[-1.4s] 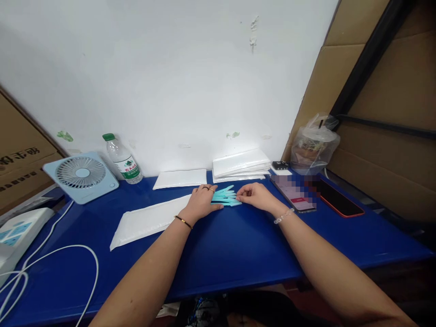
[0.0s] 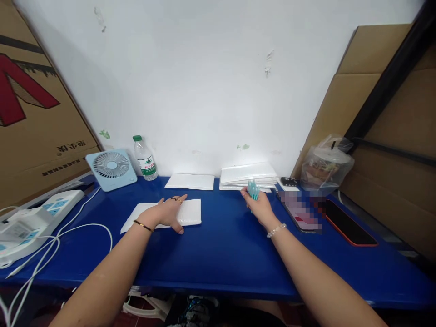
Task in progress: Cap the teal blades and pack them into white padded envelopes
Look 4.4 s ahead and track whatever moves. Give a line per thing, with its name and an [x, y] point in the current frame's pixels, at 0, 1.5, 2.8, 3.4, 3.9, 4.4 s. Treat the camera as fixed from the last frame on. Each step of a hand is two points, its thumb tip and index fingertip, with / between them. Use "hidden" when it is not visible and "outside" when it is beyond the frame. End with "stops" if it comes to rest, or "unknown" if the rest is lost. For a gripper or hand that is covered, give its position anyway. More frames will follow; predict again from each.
white padded envelope: [162, 214] [219, 200] [216, 210] [212, 227] [187, 185] [184, 178]
bunch of teal blades: [253, 191] [277, 227] hidden hidden hidden hidden
left hand: [181, 232]/[190, 195] [215, 189]/[227, 190] [216, 198]/[228, 196] [210, 218]/[224, 213] [212, 193]/[211, 190] [195, 178]/[196, 177]
right hand: [245, 190]/[245, 191] [260, 216]/[246, 212] [233, 222]/[226, 212] [236, 249]/[226, 240] [228, 198]/[225, 200] [271, 171]/[276, 174]

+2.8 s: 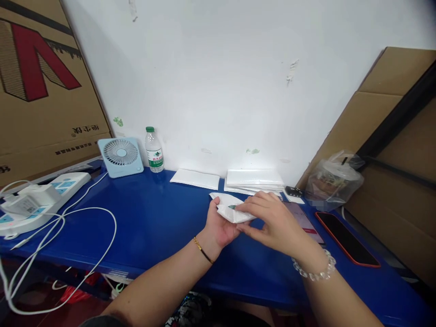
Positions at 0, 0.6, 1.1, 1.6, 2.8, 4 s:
white padded envelope: [230, 208] [224, 224] [199, 181] [192, 174] [197, 175] [197, 175]
white padded envelope: [253, 177] [253, 177] [253, 177] [253, 175] [237, 180] [187, 194]
left hand: [224, 197]/[236, 197] [216, 216]/[230, 213] [219, 192]/[218, 189] [202, 175]/[204, 174] [240, 183]/[250, 174] [182, 198]/[201, 184]
right hand: [242, 223]/[236, 212] [242, 250]/[232, 240] [236, 198]/[232, 201] [278, 178]/[282, 182] [262, 190]/[257, 184] [255, 197]/[256, 206]

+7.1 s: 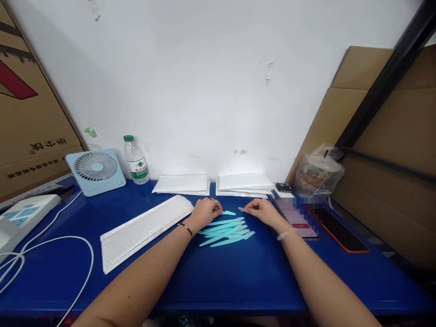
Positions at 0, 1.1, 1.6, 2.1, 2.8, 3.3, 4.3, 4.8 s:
left hand: [222, 211]/[220, 211] [225, 226]/[221, 225] [222, 221]/[219, 214] [216, 216]/[214, 216] [219, 224]/[217, 223] [224, 230]/[220, 226] [219, 226]/[215, 224] [216, 219]/[213, 218]
right hand: [245, 209]/[245, 210] [237, 221]/[238, 220] [247, 212]/[249, 214] [246, 215]/[249, 217] [244, 218]/[246, 220] [241, 230]/[244, 229] [241, 227]/[246, 230] [244, 214]/[248, 217]

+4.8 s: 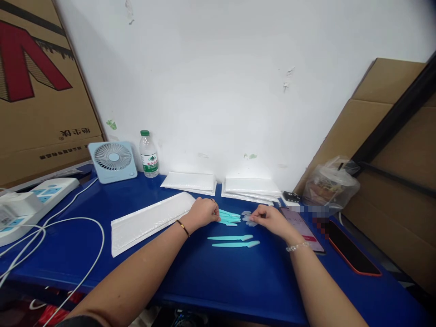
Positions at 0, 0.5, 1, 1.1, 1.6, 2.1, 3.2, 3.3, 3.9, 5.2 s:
bunch of teal blades: [229, 217] [229, 217] [229, 217] [229, 217] [229, 217] [229, 217] [229, 217] [229, 217] [233, 225] [227, 234]
teal blade: [236, 244] [236, 244] [236, 244] [235, 246] [231, 215] [226, 202] [230, 205] [227, 199] [223, 204] hidden
teal blade: [230, 238] [231, 228] [226, 227] [229, 226] [229, 226] [229, 226] [229, 226] [229, 226] hidden hidden
clear plastic cap: hidden hidden hidden hidden [244, 217] [250, 204] [244, 205] hidden hidden hidden
left hand: [220, 219]/[217, 217] [226, 232]/[223, 228] [221, 221]/[219, 214] [228, 230]/[225, 224] [229, 214]/[226, 221] [223, 203]/[221, 207] [226, 204]/[226, 208] [222, 200]/[222, 203] [239, 240]/[238, 218] [222, 210]/[219, 210]
right hand: [249, 217]/[252, 221] [245, 234]/[250, 234] [254, 238]/[255, 232] [256, 252]/[256, 242] [248, 217]/[249, 219] [256, 203]/[253, 204] [249, 205]/[245, 202] [254, 202]/[250, 200] [257, 205]/[252, 204] [250, 203]/[248, 204]

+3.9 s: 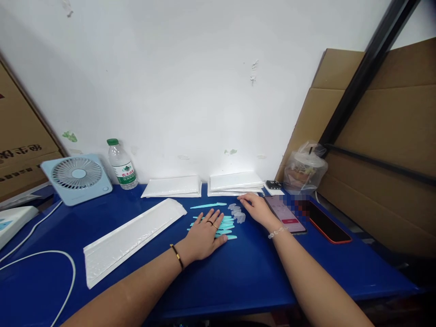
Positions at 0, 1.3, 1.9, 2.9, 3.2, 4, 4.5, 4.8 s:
bunch of teal blades: [218, 226] [214, 237] stops
clear plastic cap: hidden hidden hidden [233, 201] [230, 203] [225, 207] hidden hidden
left hand: [228, 238]/[226, 216] [209, 211]/[206, 212] [211, 212]/[209, 212] [208, 214]/[206, 215] [209, 212]/[206, 213] [211, 213]/[209, 214] [214, 226]/[212, 223] [211, 225]/[210, 225]
right hand: [242, 200]/[237, 199] [234, 200]/[233, 200] [228, 207]/[227, 204] [237, 199]/[238, 202] [233, 201]/[234, 204] [229, 204]/[229, 209] [238, 215]/[238, 215] [239, 204]/[239, 205]

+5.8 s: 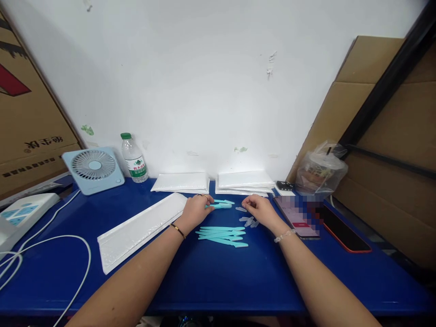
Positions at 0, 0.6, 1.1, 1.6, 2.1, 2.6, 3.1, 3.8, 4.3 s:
left hand: [214, 208]/[214, 205] [216, 210]/[216, 213] [215, 206]/[214, 209] [211, 204]/[211, 203] [223, 225]/[219, 227] [221, 214]/[218, 217] [221, 213]/[217, 215] [220, 215]/[219, 218] [220, 204]/[219, 212]
right hand: [242, 205]/[243, 208] [246, 199]/[245, 202] [245, 198]/[245, 203] [244, 206]/[243, 208] [248, 212]/[250, 213] [244, 210]/[243, 211] [238, 210]/[236, 212] [243, 202]/[243, 201] [243, 199]/[244, 200]

